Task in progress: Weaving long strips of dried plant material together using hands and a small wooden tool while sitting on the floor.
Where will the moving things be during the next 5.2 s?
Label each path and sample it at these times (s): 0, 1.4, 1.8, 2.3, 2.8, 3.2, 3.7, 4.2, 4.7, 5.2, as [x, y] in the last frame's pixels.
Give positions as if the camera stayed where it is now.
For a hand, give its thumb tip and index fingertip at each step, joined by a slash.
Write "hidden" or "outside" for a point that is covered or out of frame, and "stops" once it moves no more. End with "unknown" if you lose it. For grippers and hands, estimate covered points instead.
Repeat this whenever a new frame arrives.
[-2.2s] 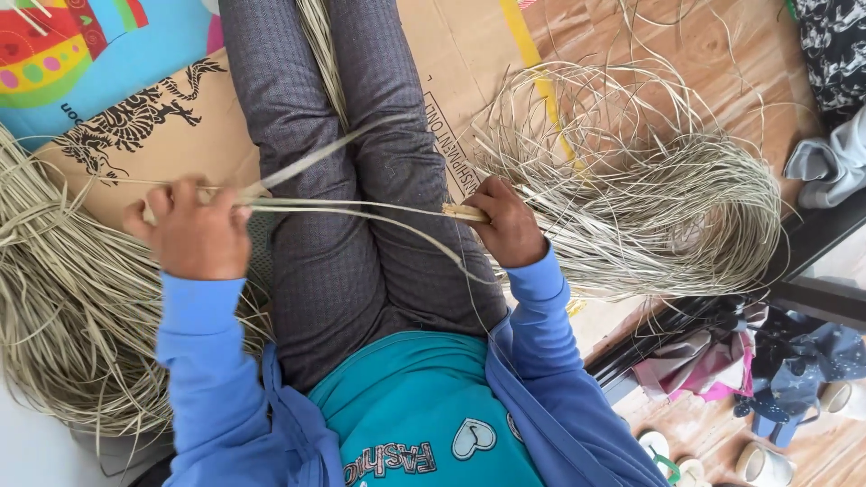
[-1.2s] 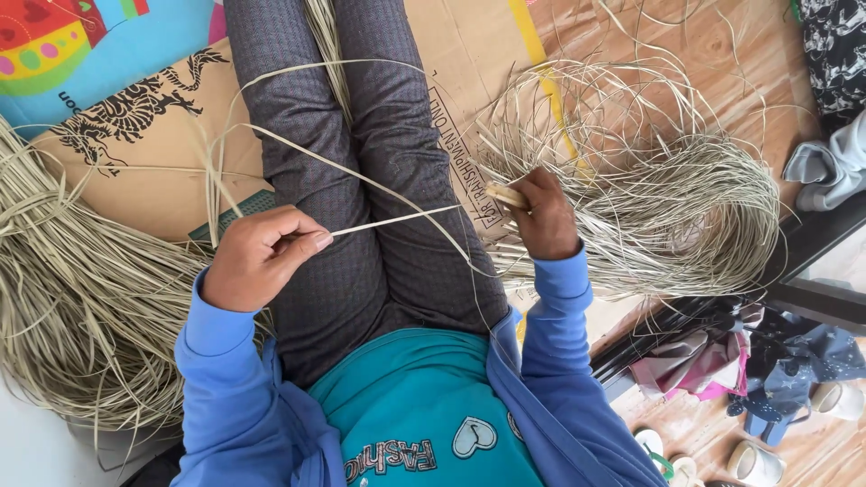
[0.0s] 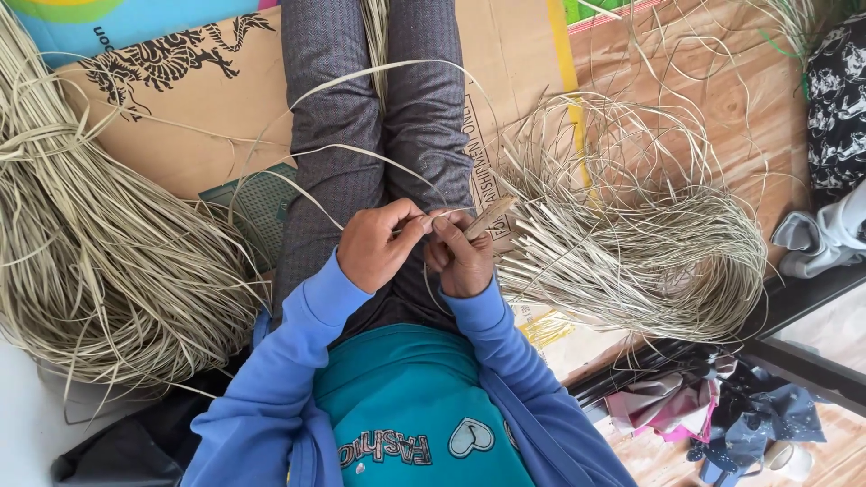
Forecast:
long dried plant strip: [428, 219] [427, 223] [431, 225] [436, 227] [431, 227] [427, 231] [411, 243] [422, 215] [421, 220] [424, 224]
left hand: [422, 218]/[421, 229] [418, 223]/[418, 244] [424, 223]/[422, 244] [425, 228]/[426, 248] [423, 227]/[422, 249] [415, 238]/[414, 257] [383, 261]/[384, 281] [414, 221]/[420, 202] [410, 226]/[415, 219] [404, 226]/[407, 229]
right hand: [440, 223]/[444, 225] [443, 222]/[439, 219] [446, 215]/[441, 220] [464, 203]/[447, 200] [447, 217]/[439, 217] [451, 211]/[445, 206] [469, 199]/[463, 194] [443, 211]/[438, 214] [450, 210]/[450, 213] [461, 218]/[464, 223]

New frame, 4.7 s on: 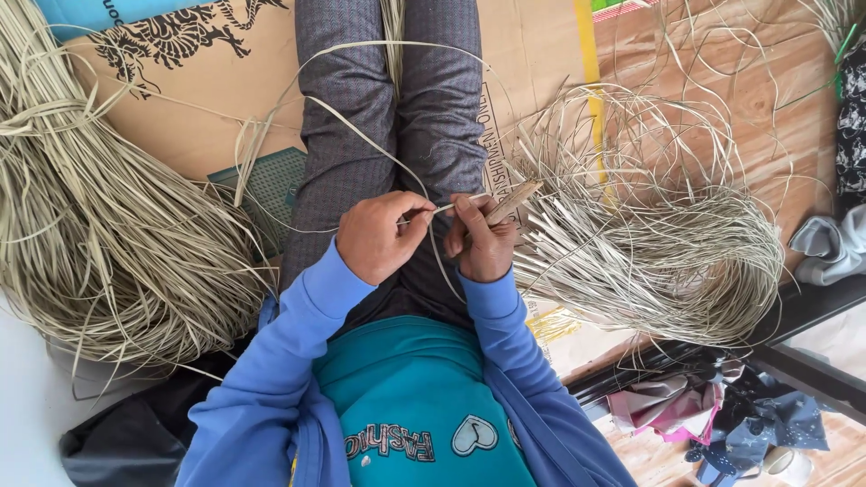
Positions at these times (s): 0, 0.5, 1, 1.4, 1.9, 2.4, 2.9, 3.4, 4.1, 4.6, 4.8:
small wooden tool: [503, 210] [514, 219] [584, 222] [593, 214] [496, 241] [459, 241] [487, 223] [489, 230] [470, 220] [472, 219] [474, 212]
long dried plant strip: [436, 210] [438, 215] [421, 201] [387, 191] [448, 219] [435, 226] [393, 182] [415, 184] [397, 176] [394, 169] [389, 166]
left hand: [424, 216]/[429, 209] [418, 216]/[421, 219] [373, 209]/[375, 209] [354, 202]/[357, 203] [437, 222]/[432, 221] [415, 226]/[420, 220] [328, 162]/[329, 158] [453, 222]/[450, 218] [425, 208]/[426, 202] [409, 186]/[409, 180] [400, 179]/[396, 175]
right hand: [465, 201]/[465, 205] [475, 210]/[479, 215] [566, 199]/[561, 200] [579, 201]/[552, 207] [461, 222]/[472, 217] [457, 233]/[460, 226] [489, 222]/[490, 214] [472, 228]/[468, 227] [450, 227]/[449, 227] [454, 226]/[454, 228] [463, 216]/[467, 219]

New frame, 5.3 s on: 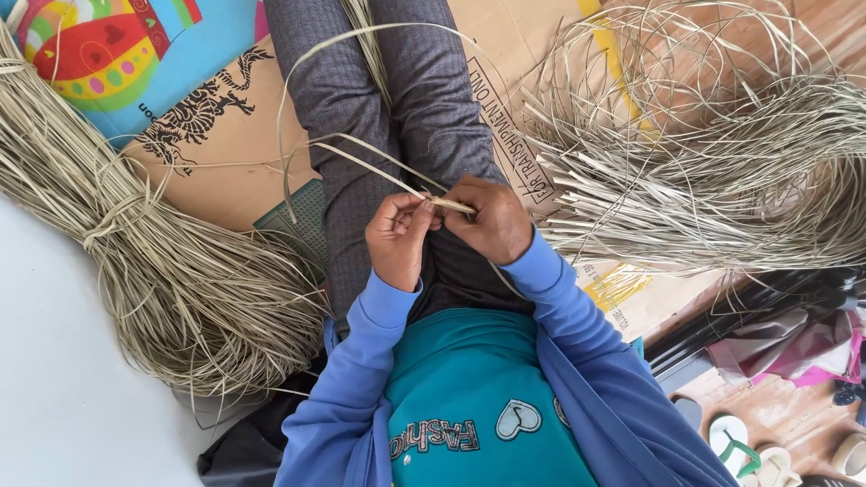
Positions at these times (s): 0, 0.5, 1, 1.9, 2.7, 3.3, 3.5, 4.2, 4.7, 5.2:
small wooden tool: [453, 206] [468, 213] [457, 201] [470, 223] [502, 203] [505, 199] [514, 194] [499, 205] [518, 175] [557, 156]
long dried plant strip: [401, 184] [384, 194] [392, 189] [413, 205] [447, 214] [449, 223] [448, 220] [444, 221] [448, 217] [415, 222]
left hand: [433, 204]/[427, 201] [404, 199]/[399, 197] [422, 202]/[413, 203] [429, 214]/[432, 202] [435, 223]/[437, 229] [441, 230]/[440, 243] [436, 232]/[436, 243] [433, 227]/[433, 240] [418, 249]/[417, 259] [332, 289]/[330, 289]
right hand: [449, 206]/[443, 213] [462, 220]/[464, 225] [439, 207]/[440, 218] [465, 221]/[465, 222] [460, 216]/[470, 215] [469, 202]/[465, 207] [487, 184]/[477, 185] [460, 220]/[454, 218] [491, 164]/[484, 163] [543, 138]/[536, 127]

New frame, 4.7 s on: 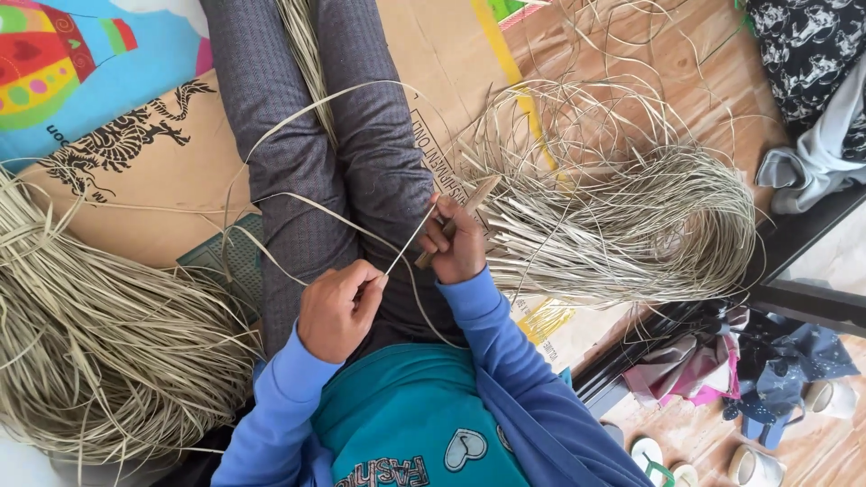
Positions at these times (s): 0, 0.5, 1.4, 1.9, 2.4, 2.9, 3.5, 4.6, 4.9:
small wooden tool: [465, 211] [496, 196] [470, 246] [486, 193] [444, 210] [430, 215] [473, 181] [515, 128] [385, 213]
long dried plant strip: [405, 248] [373, 252] [409, 240] [402, 224] [379, 231] [390, 228] [415, 231] [371, 217] [363, 242]
left hand: [378, 277]/[377, 288] [292, 319]/[290, 319] [402, 252]/[402, 239] [383, 244]/[377, 240] [369, 235]/[367, 232] [385, 235]/[381, 236] [397, 272]/[392, 272] [352, 257]/[351, 254] [374, 254]/[369, 246]
right hand: [441, 201]/[435, 200] [484, 180]/[477, 171] [425, 235]/[416, 232] [447, 191]/[442, 192] [404, 221]/[401, 214] [396, 223]/[388, 221] [455, 173]/[445, 162] [508, 141]/[473, 160] [371, 224]/[389, 223]

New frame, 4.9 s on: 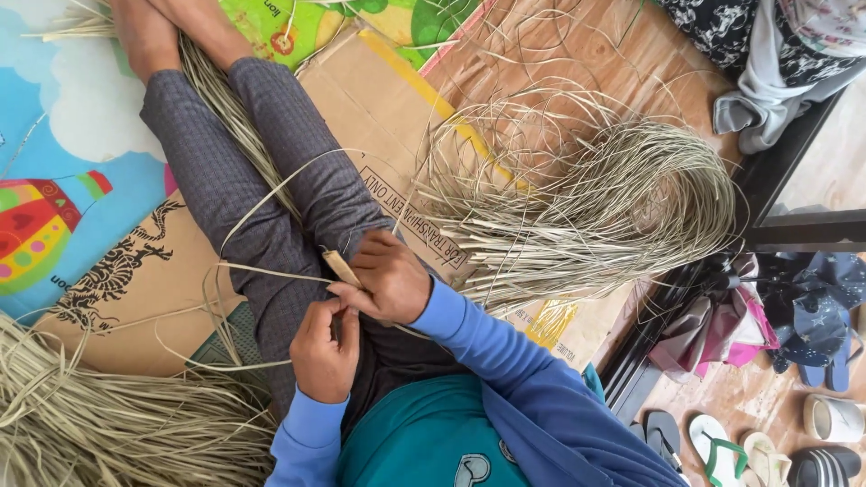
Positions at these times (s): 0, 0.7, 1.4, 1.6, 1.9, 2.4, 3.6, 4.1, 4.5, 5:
small wooden tool: [345, 273] [382, 217] [456, 170] [383, 269] [360, 271] [428, 197] [413, 228] [409, 241] [347, 290] [344, 297]
long dried plant strip: [336, 304] [369, 306] [319, 317] [340, 314] [341, 331] [330, 348] [287, 323] [358, 276] [314, 284] [270, 310]
left hand: [352, 312]/[344, 306] [362, 341]/[355, 350] [286, 380]/[285, 388] [325, 340]/[319, 346] [323, 357]/[321, 382] [260, 456]/[236, 475] [108, 405]/[71, 369] [344, 296]/[347, 294] [328, 293]/[321, 285] [213, 306]/[199, 297]
right hand: [334, 286]/[353, 280] [362, 213]/[393, 234] [445, 149]/[445, 162] [364, 252]/[360, 263] [331, 263]/[365, 271] [417, 182]/[434, 209] [396, 213]/[406, 233] [377, 239]/[386, 228] [308, 328]/[316, 308] [331, 323]/[332, 318]

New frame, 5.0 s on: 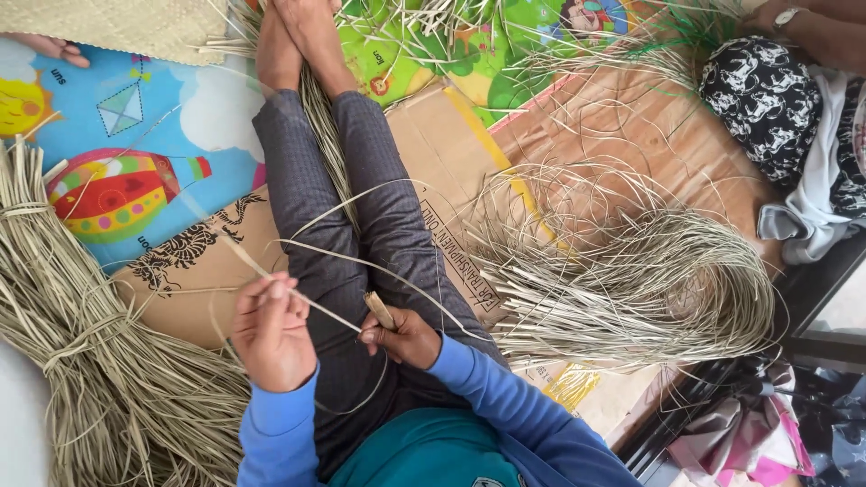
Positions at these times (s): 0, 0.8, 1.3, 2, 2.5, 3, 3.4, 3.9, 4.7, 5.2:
small wooden tool: [380, 313] [395, 284] [380, 292] [385, 321] [397, 350] [419, 274] [405, 271] [396, 276] [393, 297] [415, 273]
long dried plant strip: [318, 307] [359, 285] [341, 282] [316, 288] [302, 296] [377, 269] [377, 273] [369, 282] [339, 281] [373, 266]
left hand: [278, 289]/[269, 278] [367, 292]/[364, 283] [347, 287]/[347, 283] [284, 254]/[284, 251] [254, 240]/[252, 238] [382, 277]/[381, 271] [382, 281]/[379, 275] [368, 276]/[366, 271] [305, 242]/[303, 239] [333, 249]/[329, 241]
right hand: [364, 334]/[365, 330] [377, 297]/[377, 299] [364, 306]/[364, 308] [373, 340]/[372, 342] [378, 369]/[376, 369] [392, 289]/[389, 289] [386, 285]/[383, 286] [380, 290]/[378, 294] [378, 315]/[375, 318] [394, 287]/[388, 291]

